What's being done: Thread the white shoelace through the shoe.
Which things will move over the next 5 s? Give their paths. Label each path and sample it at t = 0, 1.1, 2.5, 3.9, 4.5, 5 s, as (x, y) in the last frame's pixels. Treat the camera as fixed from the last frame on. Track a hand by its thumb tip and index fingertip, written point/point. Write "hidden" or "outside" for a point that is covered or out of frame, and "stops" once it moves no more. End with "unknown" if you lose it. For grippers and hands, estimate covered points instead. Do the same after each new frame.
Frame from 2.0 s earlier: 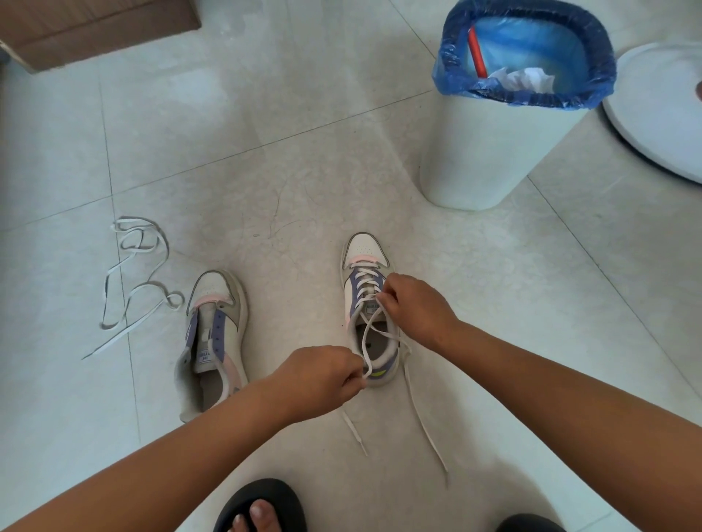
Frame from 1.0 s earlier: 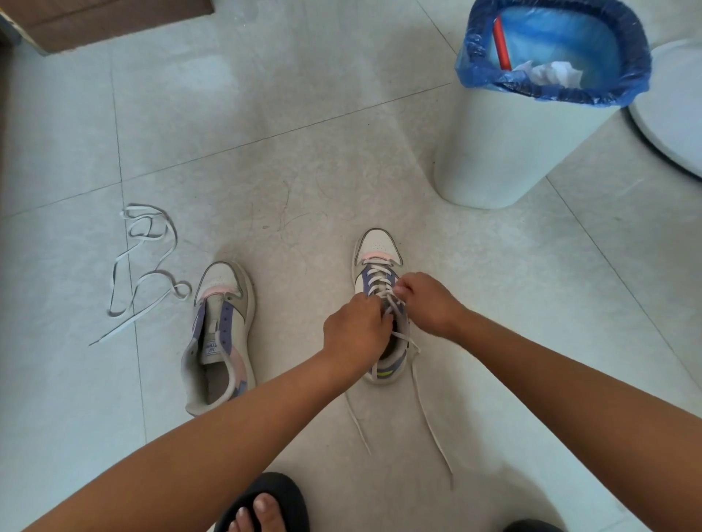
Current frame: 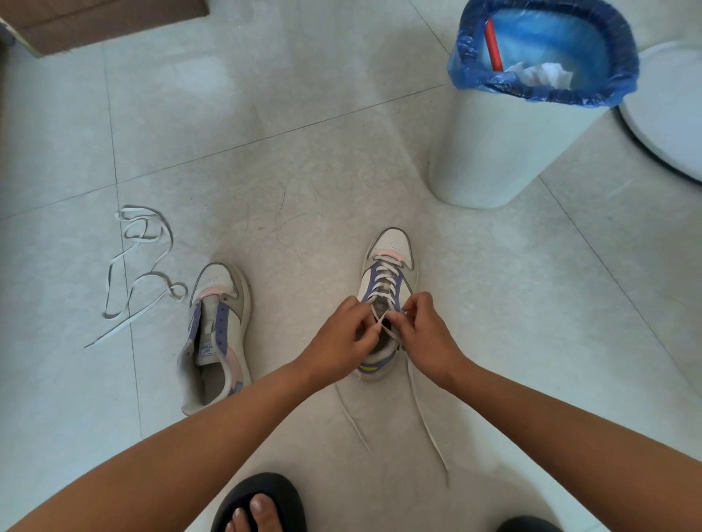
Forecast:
white and purple laced sneaker: (383, 302) (380, 324) (379, 322) (378, 327) (380, 329) (384, 337)
white shoelace in sneaker: (382, 307) (379, 331) (379, 319) (379, 325) (380, 328) (384, 339)
left hand: (376, 323)/(371, 332) (377, 281)/(375, 280) (368, 280)/(367, 283) (368, 296)/(364, 298) (375, 298)/(368, 298) (372, 312)/(370, 315)
right hand: (388, 308)/(404, 311) (391, 287)/(388, 279) (389, 282)/(393, 283) (384, 298)/(392, 303) (378, 304)/(387, 304) (392, 311)/(389, 311)

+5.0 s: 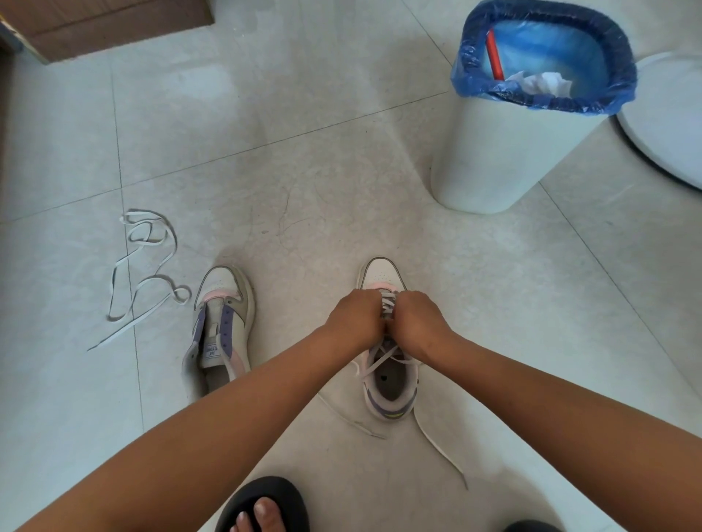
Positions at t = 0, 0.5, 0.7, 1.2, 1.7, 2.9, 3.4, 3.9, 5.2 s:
white and purple laced sneaker: (387, 340) (391, 344) (393, 338) (394, 350) (393, 352) (394, 358) (393, 363) (399, 355) (405, 350)
white shoelace in sneaker: (387, 342) (396, 341) (393, 337) (393, 347) (392, 350) (394, 352) (399, 356) (398, 352) (404, 348)
left hand: (376, 315)/(374, 318) (387, 317)/(379, 328) (376, 323)/(369, 335) (390, 324)/(381, 331) (390, 317)/(381, 335) (389, 336)/(379, 343) (395, 353)/(392, 349) (399, 345)/(388, 335) (391, 331)/(385, 346)
right hand: (395, 314)/(392, 315) (398, 323)/(405, 337) (407, 320)/(414, 337) (387, 324)/(403, 337) (393, 323)/(404, 336) (400, 349)/(413, 350) (406, 365)/(407, 370) (399, 345)/(407, 354) (415, 336)/(421, 351)

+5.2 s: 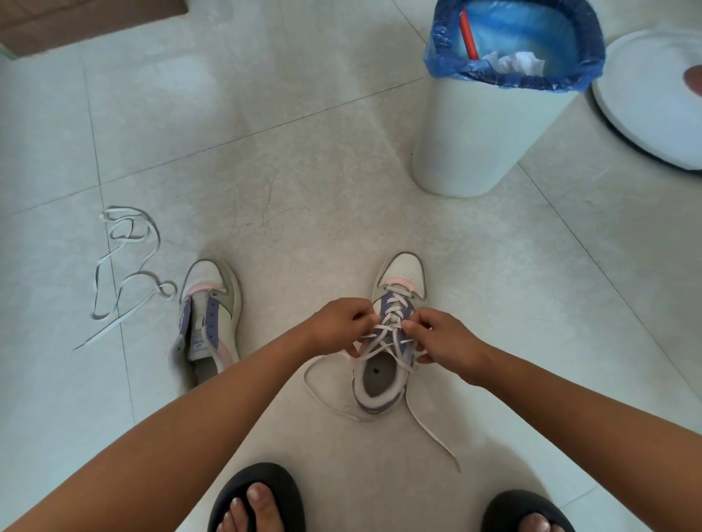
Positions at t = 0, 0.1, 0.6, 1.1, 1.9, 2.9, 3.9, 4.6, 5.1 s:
white shoelace in sneaker: (389, 331) (388, 331) (386, 336) (391, 342) (392, 366) (384, 346) (391, 306) (386, 297) (381, 305)
left hand: (376, 315)/(370, 330) (372, 315)/(368, 331) (378, 358)/(360, 363) (389, 359)/(389, 380) (405, 346)/(363, 323) (382, 330)/(364, 304) (391, 293)/(395, 304) (383, 285)/(390, 294) (367, 312)/(349, 316)
right hand: (400, 319)/(406, 333) (398, 317)/(406, 329) (398, 364)/(410, 344) (400, 344)/(396, 373) (392, 396)/(396, 429) (390, 326)/(405, 325) (396, 289)/(387, 299) (379, 292)/(379, 320) (381, 294)/(374, 311)

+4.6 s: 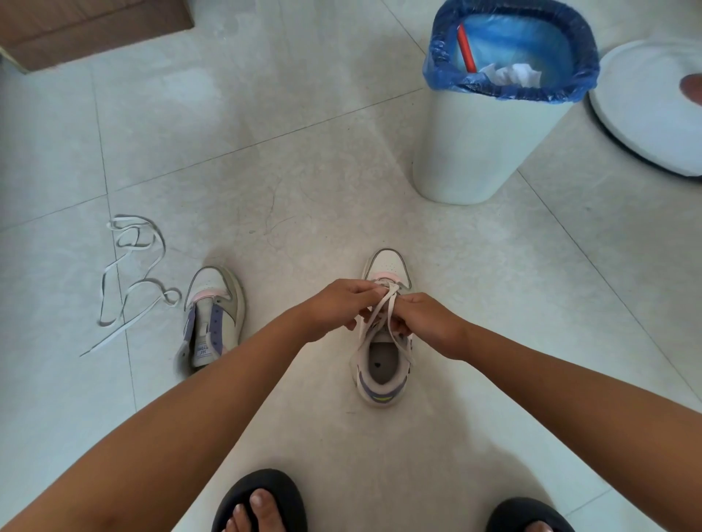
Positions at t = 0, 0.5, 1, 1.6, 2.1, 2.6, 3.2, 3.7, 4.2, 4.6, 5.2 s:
white shoelace in sneaker: (387, 303) (382, 311) (382, 328) (392, 312) (390, 315) (394, 317) (395, 315) (387, 307) (384, 302) (384, 302) (384, 314)
left hand: (384, 291)/(392, 300) (368, 318)/(351, 323) (326, 399)/(306, 406) (388, 304)/(391, 309) (317, 242)/(301, 265) (324, 272)/(320, 292) (392, 301)/(381, 310) (380, 286)/(383, 294) (371, 285)/(375, 294) (375, 282)/(375, 290) (351, 366)/(340, 377)
right hand: (381, 298)/(381, 326) (383, 300)/(375, 317) (387, 328)/(386, 316) (390, 304)/(400, 307) (415, 324)/(423, 333) (462, 309)/(457, 305) (405, 316)/(420, 340) (395, 305)/(403, 318) (400, 286)/(400, 292) (387, 297)/(384, 303) (390, 314)/(386, 307)

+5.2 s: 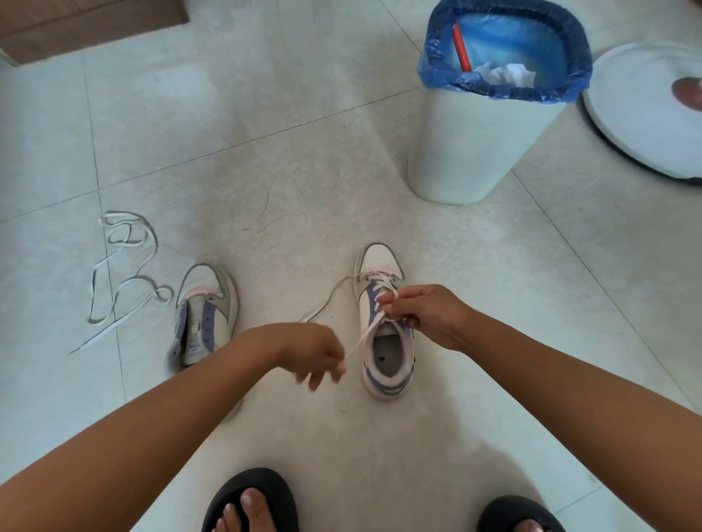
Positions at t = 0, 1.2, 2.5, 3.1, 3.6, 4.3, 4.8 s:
white shoelace in sneaker: (377, 313) (390, 310) (391, 307) (397, 303) (395, 307) (396, 307) (332, 237)
left hand: (344, 364)/(333, 375) (353, 283)/(355, 288) (387, 278)/(367, 303) (386, 282)/(404, 279) (364, 279)/(359, 282) (342, 269)/(336, 279) (301, 296)/(292, 297)
right hand: (384, 313)/(380, 305) (404, 323)/(416, 330) (398, 284)/(386, 301) (405, 290)/(403, 289) (423, 319)/(427, 326) (426, 332)/(434, 346) (408, 339)/(423, 303)

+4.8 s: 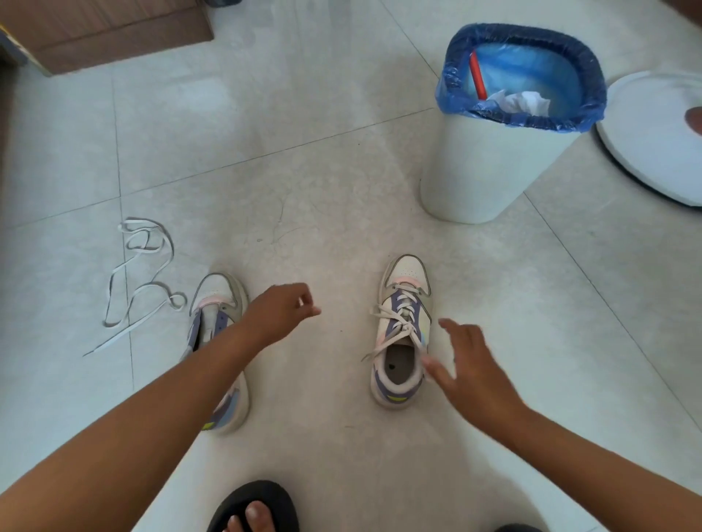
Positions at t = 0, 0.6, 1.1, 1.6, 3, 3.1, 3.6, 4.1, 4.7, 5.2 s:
white and purple laced sneaker: (401, 330) (347, 278) (325, 255) stops
white and purple unlaced sneaker: (216, 335) (210, 354) (185, 346) (177, 331) stops
loose white shoelace: (139, 276) (139, 276) (142, 272) (107, 251) outside outside outside (18, 169) (59, 173) (38, 188)
left hand: (312, 309)/(304, 309) (203, 374)/(196, 356) (130, 298)/(137, 276) (143, 301)/(145, 288) outside outside outside outside (26, 165)/(10, 195) outside
right hand: (417, 357)/(432, 321) (370, 279)/(367, 248) (212, 345)/(222, 312) (158, 262)/(112, 240) outside outside outside (103, 131)/(102, 149) (49, 158)/(69, 180) (149, 159)/(159, 170)

